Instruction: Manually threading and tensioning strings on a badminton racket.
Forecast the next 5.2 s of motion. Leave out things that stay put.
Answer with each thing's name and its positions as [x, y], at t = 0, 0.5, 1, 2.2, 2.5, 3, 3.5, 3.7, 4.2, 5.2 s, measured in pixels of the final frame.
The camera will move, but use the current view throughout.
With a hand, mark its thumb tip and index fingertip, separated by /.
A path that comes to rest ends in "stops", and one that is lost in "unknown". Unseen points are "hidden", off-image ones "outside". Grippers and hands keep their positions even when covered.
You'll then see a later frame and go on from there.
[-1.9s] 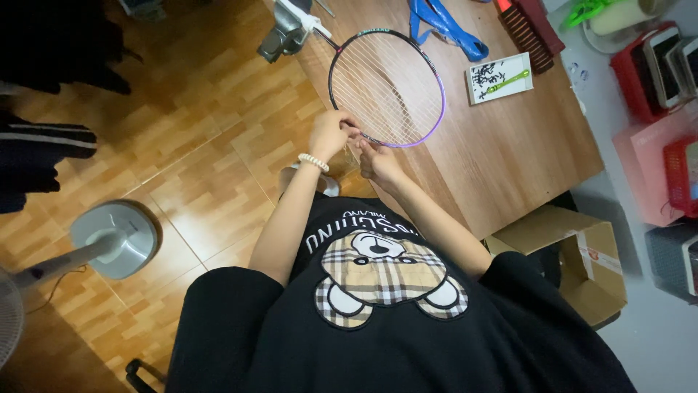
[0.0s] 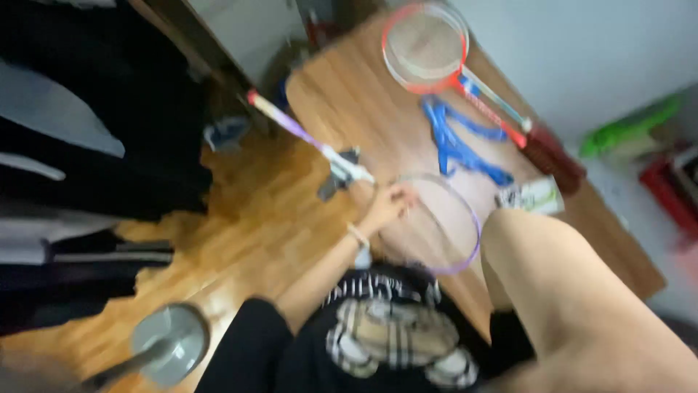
thin white racket string: hidden [425, 209] [432, 206] [439, 202] [440, 204] [439, 205] [440, 204] [441, 202] [440, 200] [429, 185]
left hand: [411, 196]/[415, 197] [420, 202]/[425, 203] [435, 198]/[437, 196] [437, 201]/[434, 198] [437, 202]/[435, 199] [437, 203]/[433, 201] [437, 199]/[435, 198] [440, 203]/[435, 203] [435, 209]/[431, 200] [428, 181]/[430, 181]

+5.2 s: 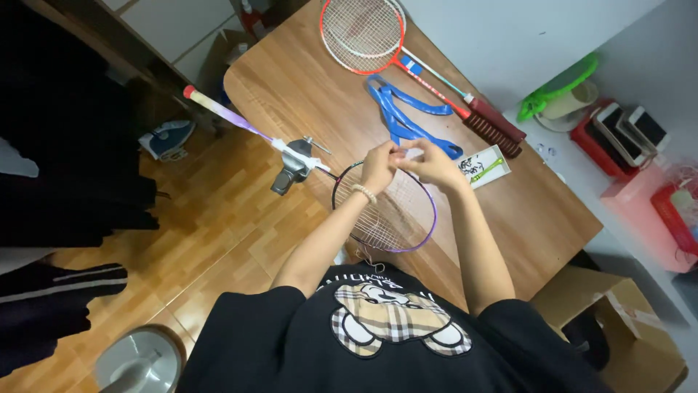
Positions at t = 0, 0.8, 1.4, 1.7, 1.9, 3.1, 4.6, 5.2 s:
thin white racket string: [397, 156] [488, 102] [371, 117] [447, 90] [494, 67] [323, 93] [275, 153] [342, 118]
left hand: [396, 153]/[398, 153] [426, 155]/[426, 159] [322, 66]/[338, 57] [399, 147]/[395, 134] [409, 162]/[415, 164] [287, 57]/[292, 51] [200, 142]/[213, 144] [269, 122]/[274, 117]
right hand: [401, 156]/[409, 148] [514, 66]/[530, 56] [404, 157]/[399, 163] [488, 65]/[476, 76] [501, 61]/[496, 54] [411, 157]/[408, 155] [392, 168]/[401, 165] [431, 146]/[426, 150]

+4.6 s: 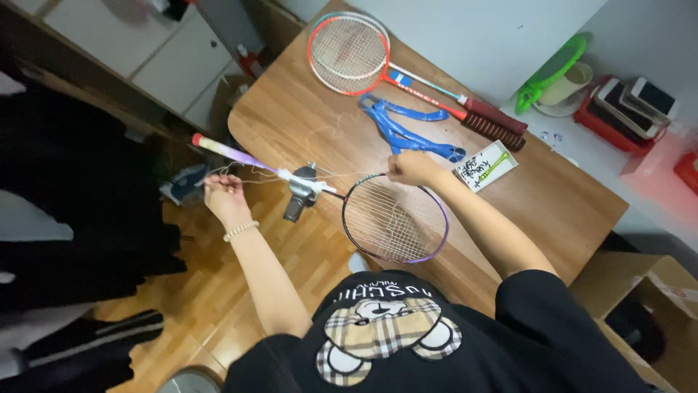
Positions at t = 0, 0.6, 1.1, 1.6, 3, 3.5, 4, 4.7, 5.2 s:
thin white racket string: [273, 178] [331, 134] [416, 147] [408, 155] [408, 158] [408, 159] [406, 158] [404, 166] [392, 184]
left hand: [203, 179]/[215, 179] [262, 150]/[267, 145] [410, 171]/[407, 171] [402, 168]/[399, 174] [404, 162]/[406, 168] [402, 159]/[403, 166] [404, 159]/[404, 166] [404, 171]/[399, 171] [388, 188]/[388, 186]
right hand: [388, 174]/[397, 170] [422, 146]/[418, 151] [420, 129]/[418, 136] [417, 152]/[416, 150] [414, 156]/[410, 154] [413, 158]/[412, 159] [410, 158]/[409, 159] [406, 160]/[406, 161] [396, 186]/[396, 182]

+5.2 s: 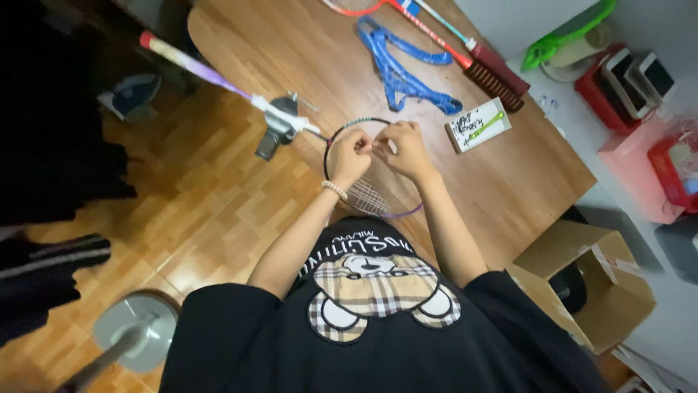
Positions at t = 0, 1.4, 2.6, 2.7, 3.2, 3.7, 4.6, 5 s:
thin white racket string: [373, 143] [367, 205] [371, 206] [371, 206] [379, 214] [366, 201] [302, 235] [315, 261]
left hand: [367, 145]/[368, 143] [364, 207]/[367, 201] [369, 210]/[368, 197] [369, 210]/[368, 198] [377, 221]/[377, 212] [362, 206]/[360, 197] [242, 265]/[230, 261] [229, 318]/[235, 324]
right hand: [377, 146]/[378, 142] [370, 199]/[371, 197] [372, 202]/[372, 198] [372, 202]/[373, 198] [373, 202]/[373, 199] [371, 200]/[372, 198] [383, 203]/[380, 188] [377, 219]/[373, 218]

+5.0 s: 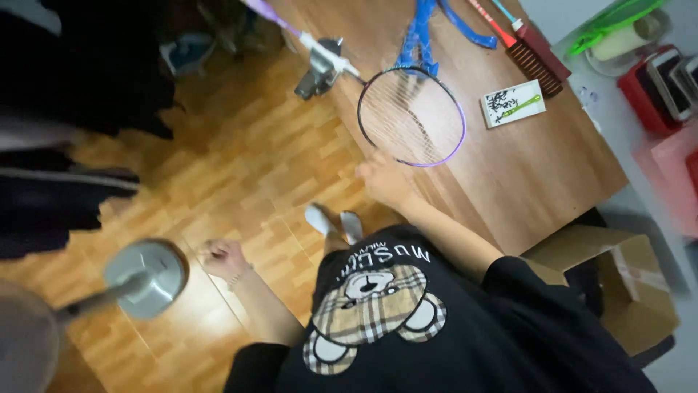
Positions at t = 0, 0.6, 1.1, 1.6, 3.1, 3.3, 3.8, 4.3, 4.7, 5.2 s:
thin white racket string: [294, 207] [378, 187] [381, 181] [373, 151] [373, 169] [374, 169] [367, 170] [348, 158] [318, 163] [315, 168]
blue grip tape strip: [423, 35] [423, 35] [423, 35] [423, 35] [440, 2] [449, 5] outside [507, 50] stops
left hand: [199, 247]/[203, 254] [386, 165]/[388, 168] [391, 159]/[389, 171] [361, 152]/[366, 160] [364, 182]/[364, 191] [363, 180]/[363, 190] [357, 189]/[353, 196] [317, 158]/[327, 162] [222, 162]/[223, 172] [273, 148]/[271, 154]
right hand: [366, 175]/[362, 173] [353, 202]/[347, 201] [491, 69]/[493, 74] [464, 81]/[461, 69] [436, 58]/[439, 64] [455, 38]/[458, 30] outside [444, 88]/[454, 76] [456, 72]/[460, 56] [398, 147]/[394, 131]

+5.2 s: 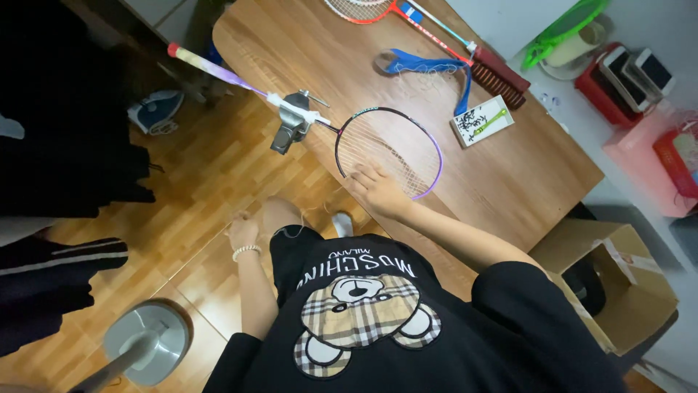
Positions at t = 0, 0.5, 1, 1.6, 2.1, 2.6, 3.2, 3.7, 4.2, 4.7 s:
thin white racket string: [292, 218] [326, 202] [366, 218] [308, 225] [356, 222] [279, 240] [336, 205] [323, 223] [350, 218] [350, 208]
left hand: [249, 209]/[248, 213] [312, 187]/[322, 175] [360, 211]/[370, 222] [248, 251]/[245, 250] [341, 236]/[346, 235] [191, 280]/[193, 279] [318, 224]/[322, 222] [287, 202]/[295, 208] [331, 188]/[325, 171] [340, 197]/[341, 196]
right hand: [356, 195]/[349, 181] [359, 202]/[355, 189] [317, 284]/[314, 285] [382, 192]/[373, 192] [323, 297]/[322, 293] [371, 204]/[360, 197] [304, 272]/[304, 269] [361, 188]/[358, 190] [359, 199]/[358, 211] [352, 200]/[353, 210]

